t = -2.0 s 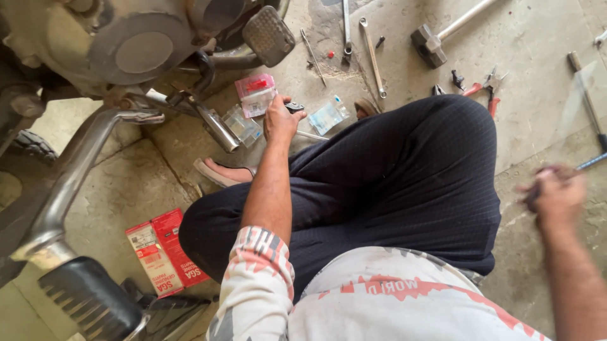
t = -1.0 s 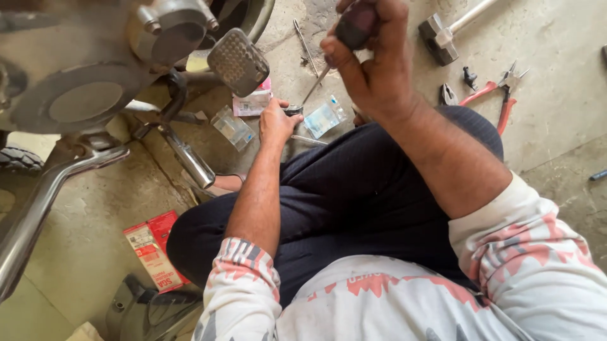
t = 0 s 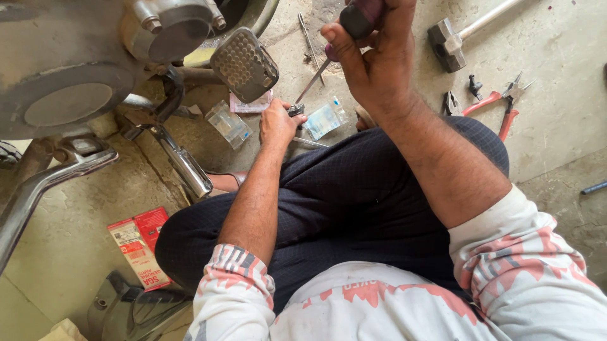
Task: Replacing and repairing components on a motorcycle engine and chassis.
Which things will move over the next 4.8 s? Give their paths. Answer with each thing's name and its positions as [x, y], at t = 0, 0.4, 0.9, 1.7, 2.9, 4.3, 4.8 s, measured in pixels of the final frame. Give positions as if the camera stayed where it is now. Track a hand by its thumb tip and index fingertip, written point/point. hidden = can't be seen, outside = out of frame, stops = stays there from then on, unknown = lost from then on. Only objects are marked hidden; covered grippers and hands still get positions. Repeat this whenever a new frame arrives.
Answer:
long screwdriver with black and purple handle: [335, 51] [338, 48] [349, 36] [347, 37] [348, 38] hidden hidden
small black and metal engine part: [296, 111] [296, 111] [296, 111] [294, 112] [295, 113] [273, 147] [283, 111]
left hand: [304, 119]/[286, 107] [305, 119]/[286, 108] [305, 120]/[286, 108] [305, 121]/[285, 110] [305, 121]/[286, 110] [291, 113]/[275, 102] [290, 99]/[280, 84]
right hand: [331, 29]/outside [334, 22]/outside [357, 0]/outside outside [360, 1]/outside unknown

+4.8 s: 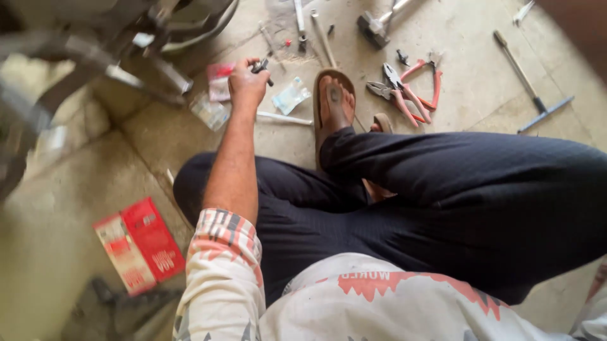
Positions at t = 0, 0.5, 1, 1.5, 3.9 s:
long screwdriver with black and purple handle: hidden outside [447, 16] outside [341, 15]
small black and metal engine part: [260, 67] [317, 58] [320, 74] stops
left hand: [265, 71]/[256, 60] [317, 75]/[311, 65] [323, 92]/[312, 83] [312, 79]/[314, 74] [336, 35]/[338, 36]

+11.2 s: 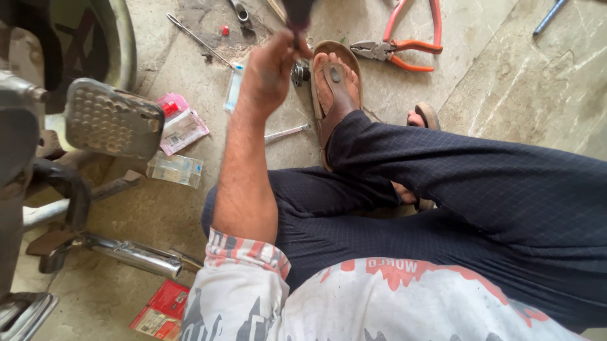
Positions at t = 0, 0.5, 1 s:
long screwdriver with black and purple handle: [297, 24] [303, 50] [277, 59]
left hand: [294, 43]/[301, 45] [293, 64]/[302, 58] [297, 63]/[301, 59]

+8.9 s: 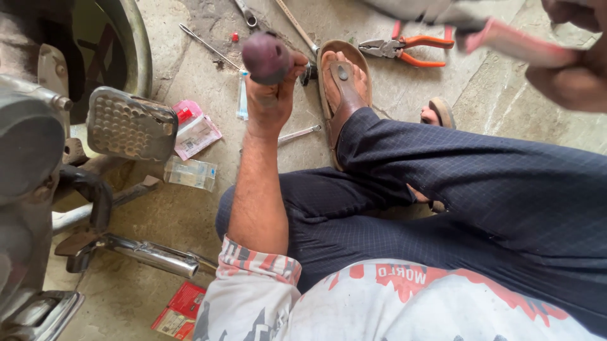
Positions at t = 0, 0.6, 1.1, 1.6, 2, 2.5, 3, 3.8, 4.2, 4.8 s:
long screwdriver with black and purple handle: [273, 62] hidden hidden [248, 83] [206, 57] [222, 51] [220, 57] [216, 43] [225, 40] [236, 35]
pink-handled combination pliers: hidden [292, 66] hidden [310, 43] outside [345, 4] [338, 12] [258, 54] [259, 27] outside
left hand: [302, 66]/[303, 61] [279, 72]/[283, 69] [253, 62]/[244, 46] [248, 57]/[256, 54] [246, 49]/[247, 48] [262, 51]/[261, 47] [263, 54]/[263, 48] [220, 72]/[245, 39] [259, 48]/[261, 42] [260, 31]/[263, 32]

